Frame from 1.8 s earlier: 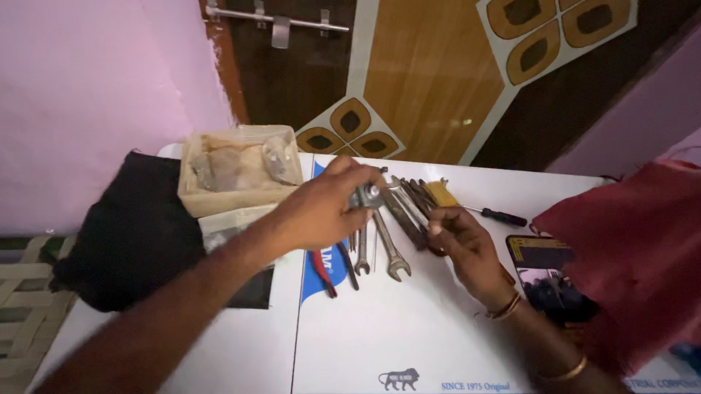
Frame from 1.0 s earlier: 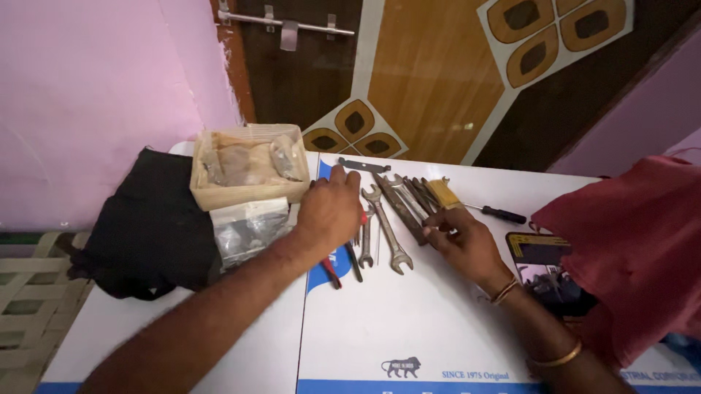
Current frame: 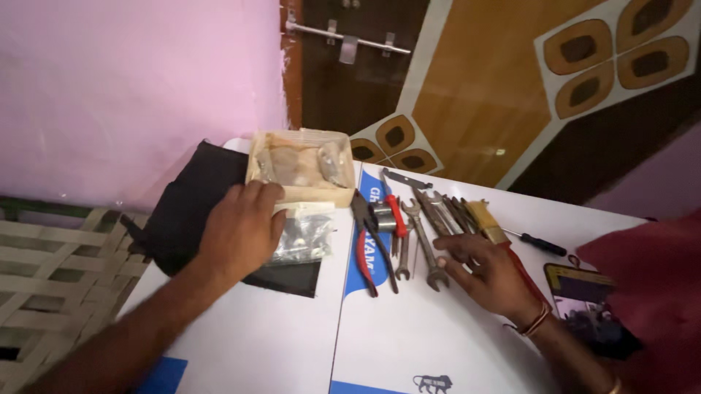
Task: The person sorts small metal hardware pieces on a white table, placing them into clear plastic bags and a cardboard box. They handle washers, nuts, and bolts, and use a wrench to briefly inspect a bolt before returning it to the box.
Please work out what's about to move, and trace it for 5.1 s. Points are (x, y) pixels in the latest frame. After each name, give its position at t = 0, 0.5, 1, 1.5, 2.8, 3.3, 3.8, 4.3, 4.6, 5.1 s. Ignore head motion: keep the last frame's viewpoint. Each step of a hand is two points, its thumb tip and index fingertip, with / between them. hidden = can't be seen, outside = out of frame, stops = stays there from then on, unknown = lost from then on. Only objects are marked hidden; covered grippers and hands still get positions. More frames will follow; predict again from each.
clear plastic bag of hardware: (299, 233) (288, 237) (301, 215) (297, 154) (295, 161) (294, 163) (294, 172) (295, 176) stops
left hand: (282, 217)/(278, 195) (273, 229)/(274, 218) (286, 201)/(285, 187) (281, 140)/(281, 127) (279, 145)/(286, 142) (282, 154)/(278, 148) (278, 177)/(282, 159) (265, 178)/(282, 174) (270, 180)/(280, 179) (279, 181)/(285, 169)
right hand: (439, 264)/(435, 244) (319, 233)/(315, 201) (337, 204)/(334, 192) (322, 151)/(322, 136) (329, 149)/(321, 143) (317, 158)/(318, 158) (318, 174)/(315, 159) (322, 193)/(317, 182) (319, 177)/(319, 178) (321, 182)/(318, 173)

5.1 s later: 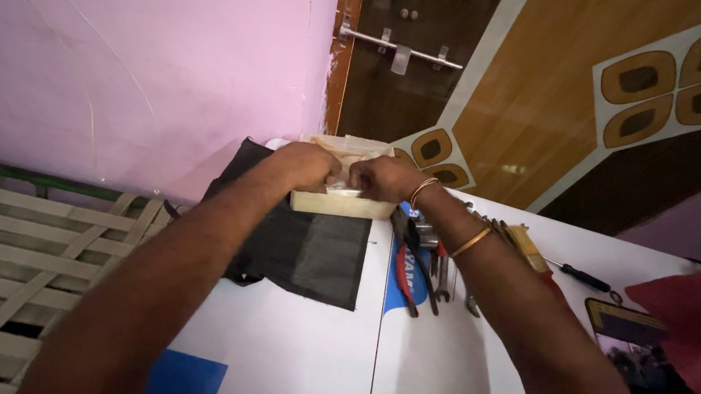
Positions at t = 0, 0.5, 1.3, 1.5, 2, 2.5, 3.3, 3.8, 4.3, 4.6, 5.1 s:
clear plastic bag of hardware: (343, 190) (341, 194) (339, 192) (343, 182) (341, 182) (342, 185) (339, 190) (327, 184) (343, 204) stops
open beige box: (344, 177) (344, 177) (344, 177) (344, 177) (344, 177) (344, 177) (346, 184) (341, 182) (341, 183) (340, 193) (340, 199)
left hand: (320, 192)/(328, 181) (326, 186)/(332, 180) (315, 183)/(325, 179) (324, 186)/(329, 164) (319, 168)/(333, 166) (325, 194)/(333, 176) (317, 199)/(334, 180) (300, 173)/(292, 135) (279, 247)/(275, 191) (275, 248)/(269, 184) (273, 240)/(270, 189)
right hand: (363, 198)/(360, 189) (366, 194)/(358, 189) (368, 194)/(360, 187) (373, 178)/(371, 176) (358, 185)/(357, 174) (361, 198)/(357, 185) (365, 202)/(359, 193) (343, 228)/(336, 187) (342, 214)/(337, 192) (338, 234)/(333, 216) (472, 240)/(471, 223)

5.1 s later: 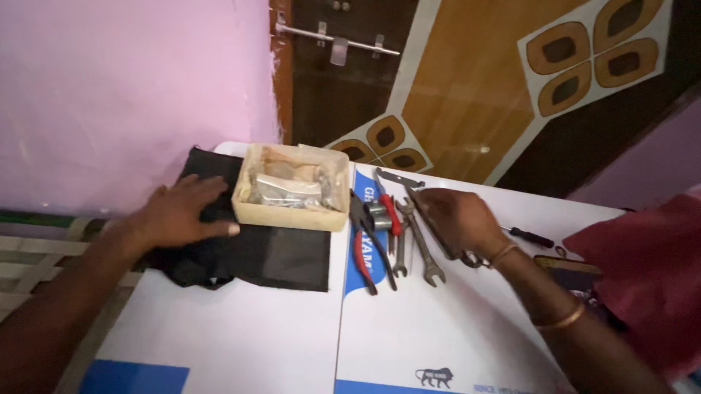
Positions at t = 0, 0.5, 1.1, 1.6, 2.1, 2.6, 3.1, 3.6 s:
black fabric bag: (232, 235) (225, 223) stops
red-handled paintbrush: (446, 210) (446, 210) (446, 210) (513, 236) (482, 255) (474, 265) stops
black-handled screwdriver: (524, 234) (524, 234) (524, 234) (524, 234) (524, 234) (516, 224) (486, 225) (479, 176)
dark steel wrench: hidden hidden hidden hidden (478, 222) (478, 222) (476, 217) (464, 164)
left hand: (233, 233)/(225, 183) (369, 221)/(372, 205) (385, 242)/(378, 200) (417, 241)/(424, 223) (414, 244)/(436, 226) (413, 248)/(435, 233) (408, 195)/(419, 184) (376, 155)/(371, 133)
right hand: (424, 207)/(423, 192) (409, 231)/(409, 219) (433, 222)/(433, 218) (505, 253)/(506, 241) (484, 277)/(479, 252) (521, 231)/(517, 228) (483, 232)/(492, 231) (464, 190)/(462, 192)

